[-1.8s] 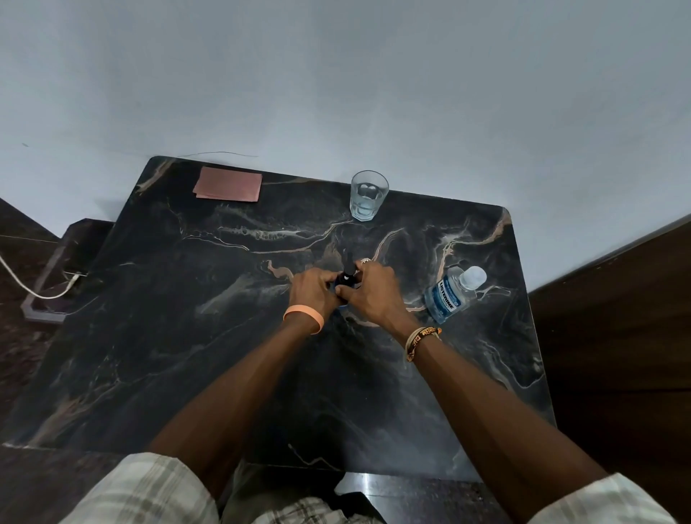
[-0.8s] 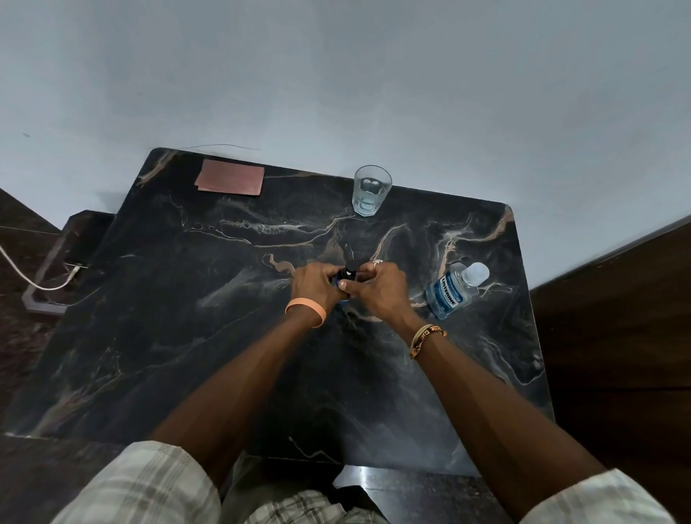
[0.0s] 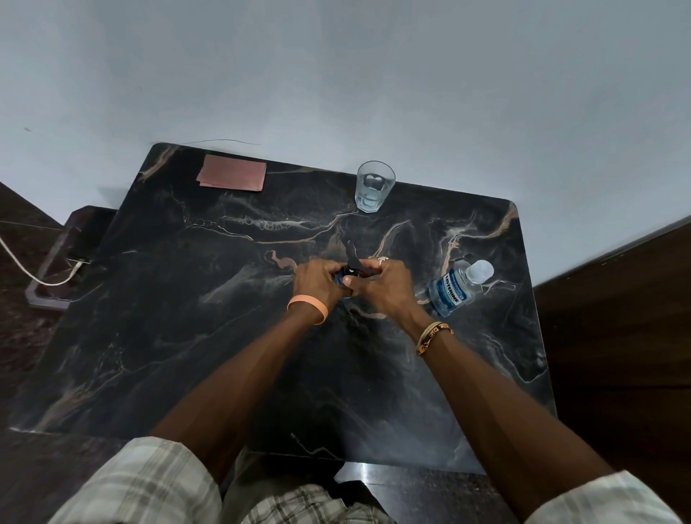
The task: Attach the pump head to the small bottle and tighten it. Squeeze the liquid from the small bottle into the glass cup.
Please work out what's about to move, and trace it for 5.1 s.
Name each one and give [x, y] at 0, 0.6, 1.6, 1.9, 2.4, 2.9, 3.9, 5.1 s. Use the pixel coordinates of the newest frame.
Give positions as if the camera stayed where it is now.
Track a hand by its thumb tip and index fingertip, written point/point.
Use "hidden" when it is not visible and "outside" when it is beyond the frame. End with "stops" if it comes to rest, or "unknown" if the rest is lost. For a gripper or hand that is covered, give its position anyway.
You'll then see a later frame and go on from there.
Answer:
clear glass cup: [374, 187] [374, 187] [374, 187] [374, 187] [374, 187] [374, 187] [371, 178] [217, 251]
left hand: [355, 287]/[351, 276] [356, 289]/[350, 276] [356, 287]/[351, 273] [355, 287]/[350, 271] [343, 299]/[333, 247] [337, 195]/[328, 156] [367, 197]/[361, 171] [213, 272]/[203, 245]
right hand: [345, 283]/[348, 267] [347, 286]/[346, 272] [345, 283]/[344, 266] [344, 284]/[344, 267] [378, 285]/[371, 241] [388, 193]/[411, 154] [355, 196]/[389, 168] [209, 279]/[226, 230]

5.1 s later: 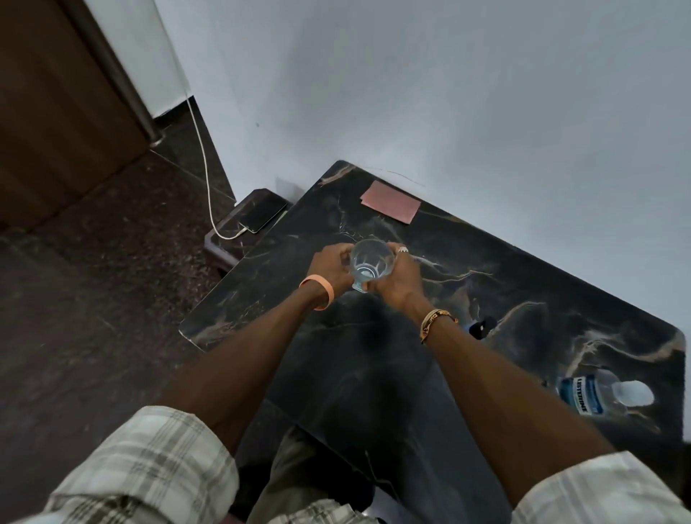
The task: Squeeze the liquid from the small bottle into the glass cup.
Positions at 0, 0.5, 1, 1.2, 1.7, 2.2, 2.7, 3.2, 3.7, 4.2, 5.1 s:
small blue bottle: [469, 328] [469, 328] [469, 328] [469, 328] [469, 328] [463, 342] [471, 326] [508, 239] [530, 198] [445, 214] [385, 297]
black pump head: [483, 327] [483, 327] [483, 327] [483, 327] [483, 327] [483, 325] [488, 310] [542, 193] [577, 127] [450, 160] [372, 270]
clear glass cup: [370, 264] [361, 281] stops
left hand: [360, 279]/[359, 255] [348, 297]/[349, 273] [338, 269]/[339, 228] [386, 230]/[397, 194] [436, 336]/[449, 305] [450, 348]/[465, 332] [453, 334]/[472, 312] [505, 269]/[504, 217] [495, 237]/[497, 178] [380, 268]/[360, 210] [376, 297]/[354, 258]
right hand: [355, 283]/[381, 249] [348, 301]/[371, 266] [382, 281]/[397, 230] [462, 241]/[463, 198] [512, 341]/[512, 308] [466, 352]/[473, 329] [464, 331]/[481, 319] [498, 231]/[549, 198] [513, 168]/[612, 108] [431, 202]/[474, 122] [378, 300]/[376, 246]

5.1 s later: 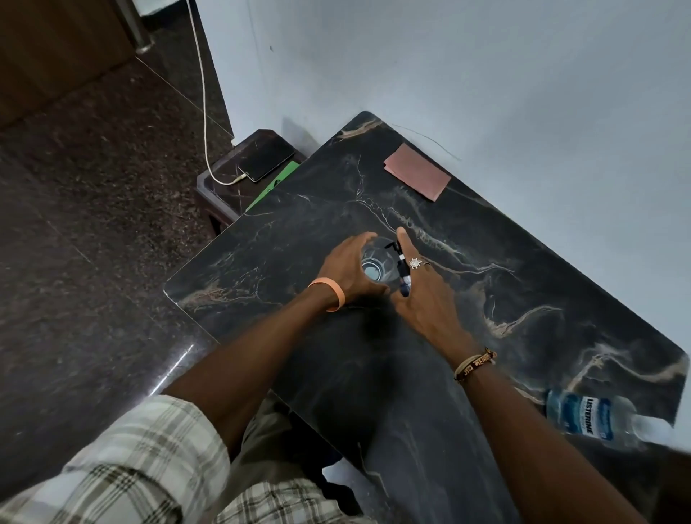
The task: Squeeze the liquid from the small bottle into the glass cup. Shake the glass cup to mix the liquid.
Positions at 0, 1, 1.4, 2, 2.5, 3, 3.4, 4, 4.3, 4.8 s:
small blue bottle: [405, 288] [406, 294] [408, 287] [404, 293] [410, 290] [422, 295] [482, 323] [492, 385] [485, 390] [483, 390]
black pump head: [399, 259] [401, 267] [406, 256] [398, 266] [409, 259] [430, 268] [509, 305] [532, 380] [522, 391] [516, 396]
left hand: [394, 287]/[374, 236] [390, 289]/[373, 237] [392, 288]/[374, 236] [390, 288]/[373, 237] [394, 287]/[374, 237] [376, 280]/[359, 221] [453, 322]/[487, 308] [466, 386]/[500, 378] [460, 394]/[492, 384] [446, 321]/[476, 304]
right hand: [396, 290]/[406, 229] [402, 295]/[401, 239] [393, 287]/[407, 226] [396, 295]/[400, 246] [390, 288]/[415, 229] [405, 296]/[445, 237] [460, 323]/[511, 274] [486, 390]/[505, 366] [474, 395]/[519, 354] [524, 383]/[593, 341]

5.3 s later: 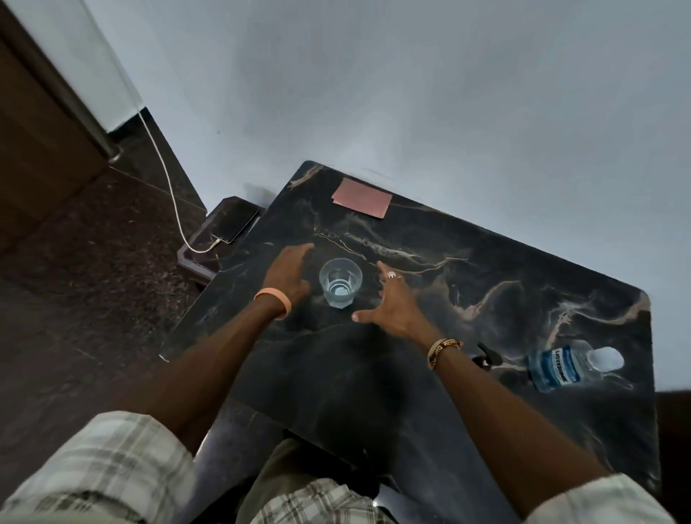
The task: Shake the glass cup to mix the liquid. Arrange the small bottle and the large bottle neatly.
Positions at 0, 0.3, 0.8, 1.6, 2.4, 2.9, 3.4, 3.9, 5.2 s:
clear glass cup: [340, 283] [340, 283] [351, 276] [363, 269] [482, 235] [498, 236] [491, 231] [489, 234] [487, 236]
left hand: [301, 285]/[308, 249] [324, 304]/[334, 268] [344, 293]/[346, 262] [351, 287]/[357, 257] [470, 254]/[477, 225] [486, 255]/[491, 231] [480, 247]/[483, 223] [480, 250]/[483, 226] [444, 293]/[466, 285]
right hand: [349, 320]/[380, 264] [333, 316]/[352, 273] [340, 300]/[357, 266] [348, 289]/[371, 261] [464, 252]/[482, 228] [481, 259]/[500, 235] [475, 251]/[494, 226] [474, 253]/[491, 232] [528, 296]/[539, 279]

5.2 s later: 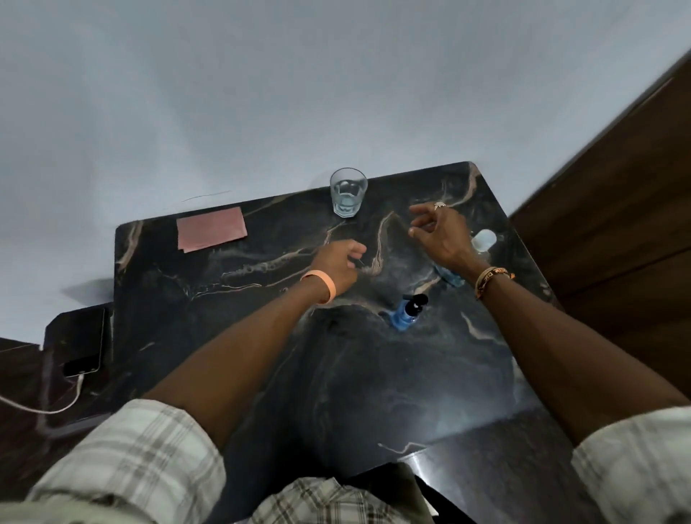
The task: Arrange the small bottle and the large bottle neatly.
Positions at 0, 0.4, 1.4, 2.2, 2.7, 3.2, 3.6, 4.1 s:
small blue bottle: [404, 317] [404, 317] [401, 316] [402, 317] [382, 293] [307, 226] [282, 204] [283, 203]
black pump head: [416, 303] [416, 303] [413, 306] [413, 305] [392, 277] [307, 206] [277, 179] [277, 180]
left hand: [351, 271]/[363, 252] [384, 314]/[394, 285] [393, 323]/[404, 311] [389, 323]/[401, 309] [362, 295]/[378, 281] [298, 233]/[299, 215] [273, 211]/[273, 197] [274, 213]/[272, 200]
right hand: [412, 230]/[411, 211] [432, 314]/[427, 287] [398, 327]/[412, 310] [394, 328]/[414, 312] [378, 298]/[382, 281] [308, 233]/[312, 213] [284, 211]/[283, 193] [289, 210]/[281, 191]

